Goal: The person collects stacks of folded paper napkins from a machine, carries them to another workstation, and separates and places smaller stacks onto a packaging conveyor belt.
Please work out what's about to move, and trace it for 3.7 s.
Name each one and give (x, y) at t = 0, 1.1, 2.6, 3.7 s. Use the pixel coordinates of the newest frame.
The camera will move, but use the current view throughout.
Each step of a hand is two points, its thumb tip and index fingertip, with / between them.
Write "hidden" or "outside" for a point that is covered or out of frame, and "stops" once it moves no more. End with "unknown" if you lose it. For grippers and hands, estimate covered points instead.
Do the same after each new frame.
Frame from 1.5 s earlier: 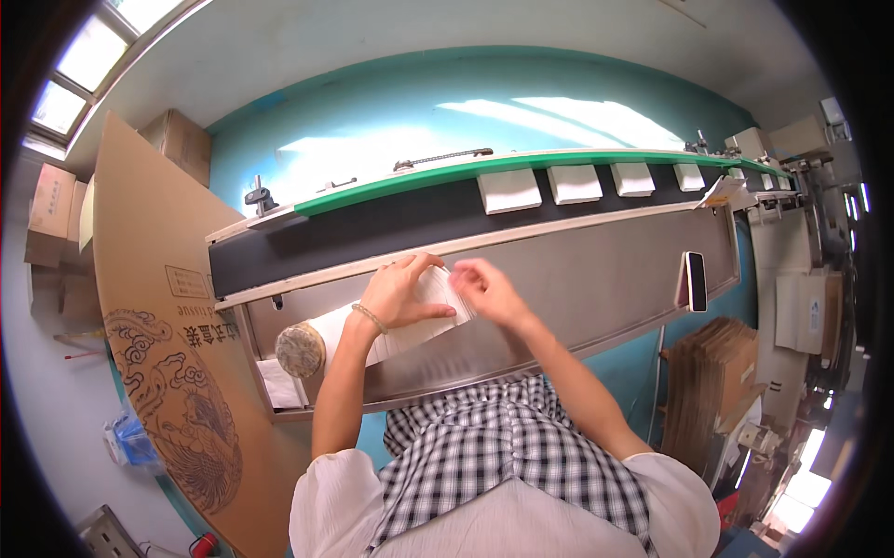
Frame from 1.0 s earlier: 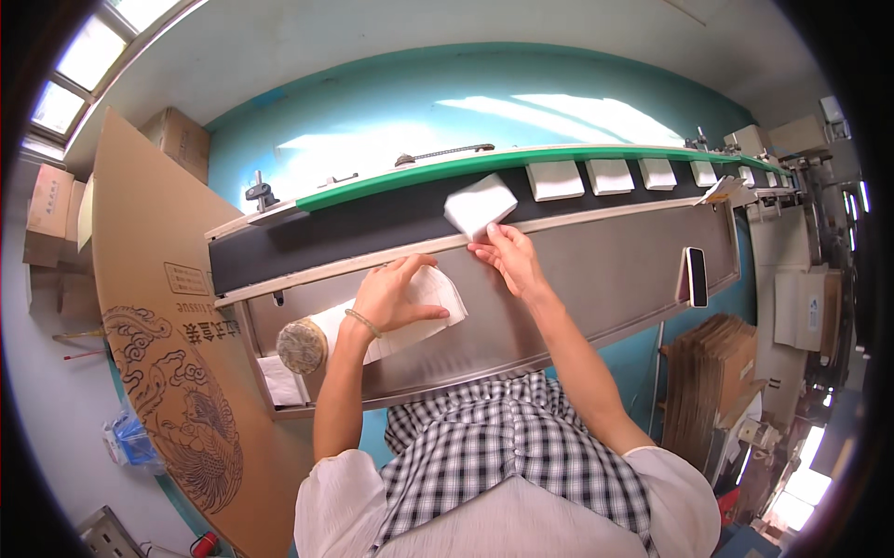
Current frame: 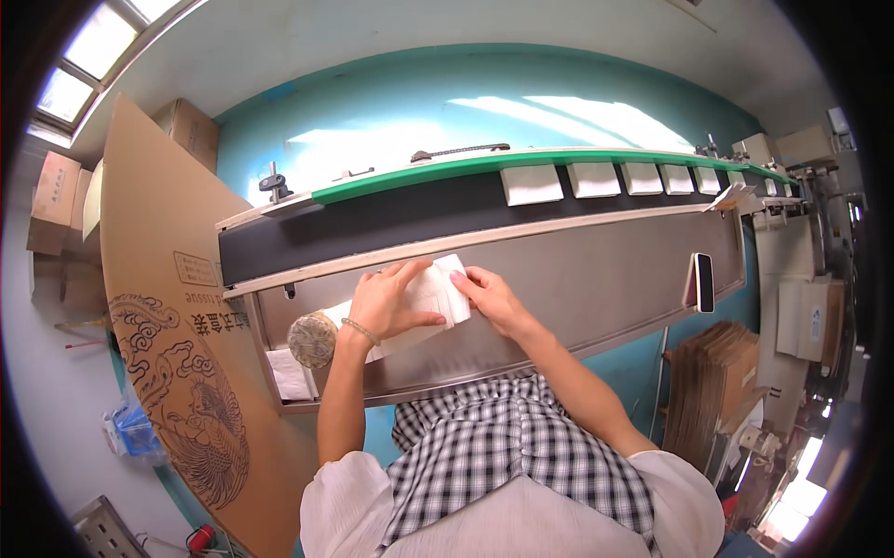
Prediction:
small stack of white napkins: (453, 286) (557, 183) hidden hidden
single white napkin: hidden hidden (399, 302) (312, 546)
left hand: (443, 322)/(427, 266) (430, 326)/(416, 273) (383, 316)/(368, 286) outside/(268, 534)
right hand: (448, 282)/(446, 278) (432, 283)/(433, 273) (407, 312)/(415, 288) (408, 297)/(409, 293)

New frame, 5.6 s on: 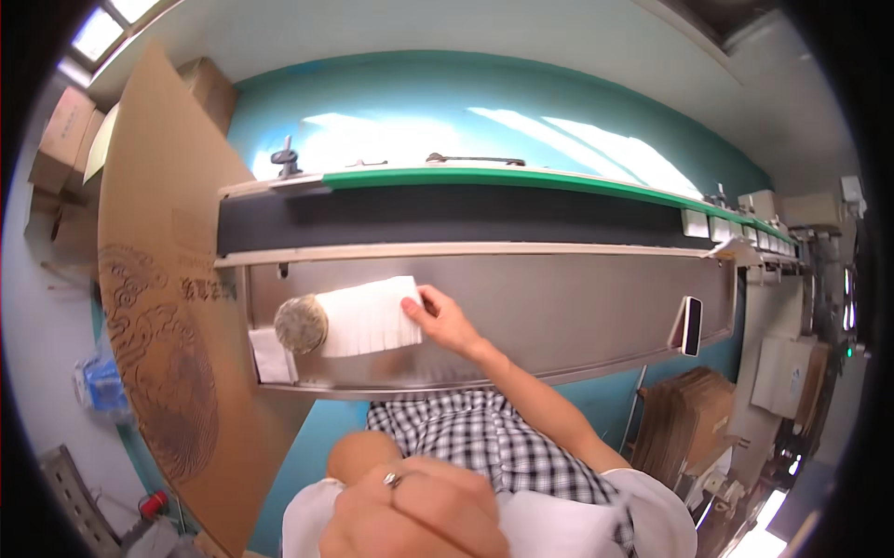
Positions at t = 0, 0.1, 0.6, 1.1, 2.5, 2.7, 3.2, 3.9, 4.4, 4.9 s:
long stack of folded white napkins: (369, 317) (374, 313) (372, 312) (374, 312) (378, 309) (382, 311) (414, 284) (412, 300) (400, 317) (451, 294)
single white napkin: (552, 527) (495, 511) hidden hidden hidden hidden hidden hidden hidden hidden
left hand: outside (498, 521)/(484, 522) outside outside outside outside (389, 418)/(395, 419) (395, 458)/(392, 459) (367, 354)/(348, 354) (482, 314)/(416, 264)
right hand: (411, 302)/(410, 297) (409, 298)/(408, 295) (407, 299)/(407, 294) (410, 298)/(408, 296) (415, 293)/(413, 292) (416, 296)/(415, 295) (448, 274)/(441, 276) (446, 287)/(441, 288) (437, 308)/(438, 295) (486, 279)/(477, 284)

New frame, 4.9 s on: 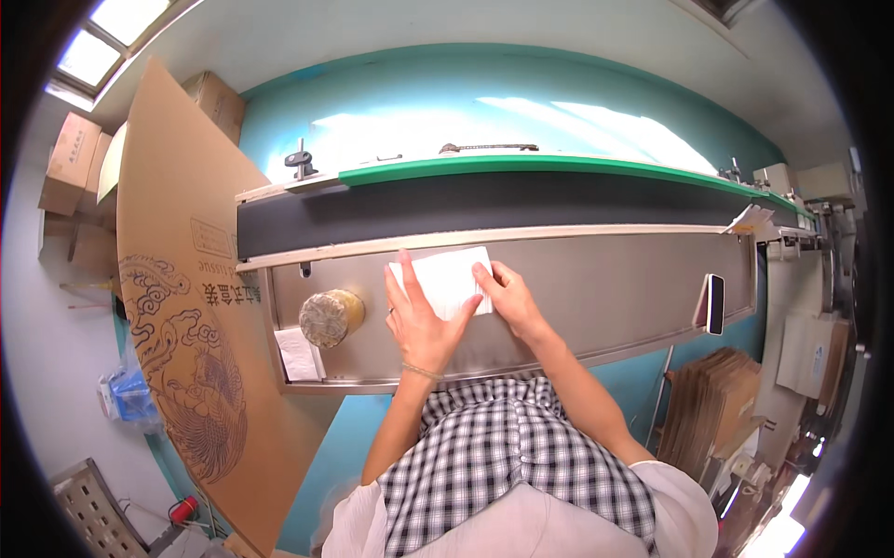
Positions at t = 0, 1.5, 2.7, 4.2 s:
long stack of folded white napkins: (444, 283) (447, 273) (470, 257) (458, 261)
left hand: (472, 299)/(407, 259) (466, 295)/(428, 245) (486, 276)/(433, 232) (484, 283)/(437, 235)
right hand: (476, 267)/(471, 273) (603, 182)/(609, 183) (497, 247)/(496, 243) (499, 257)/(495, 252)

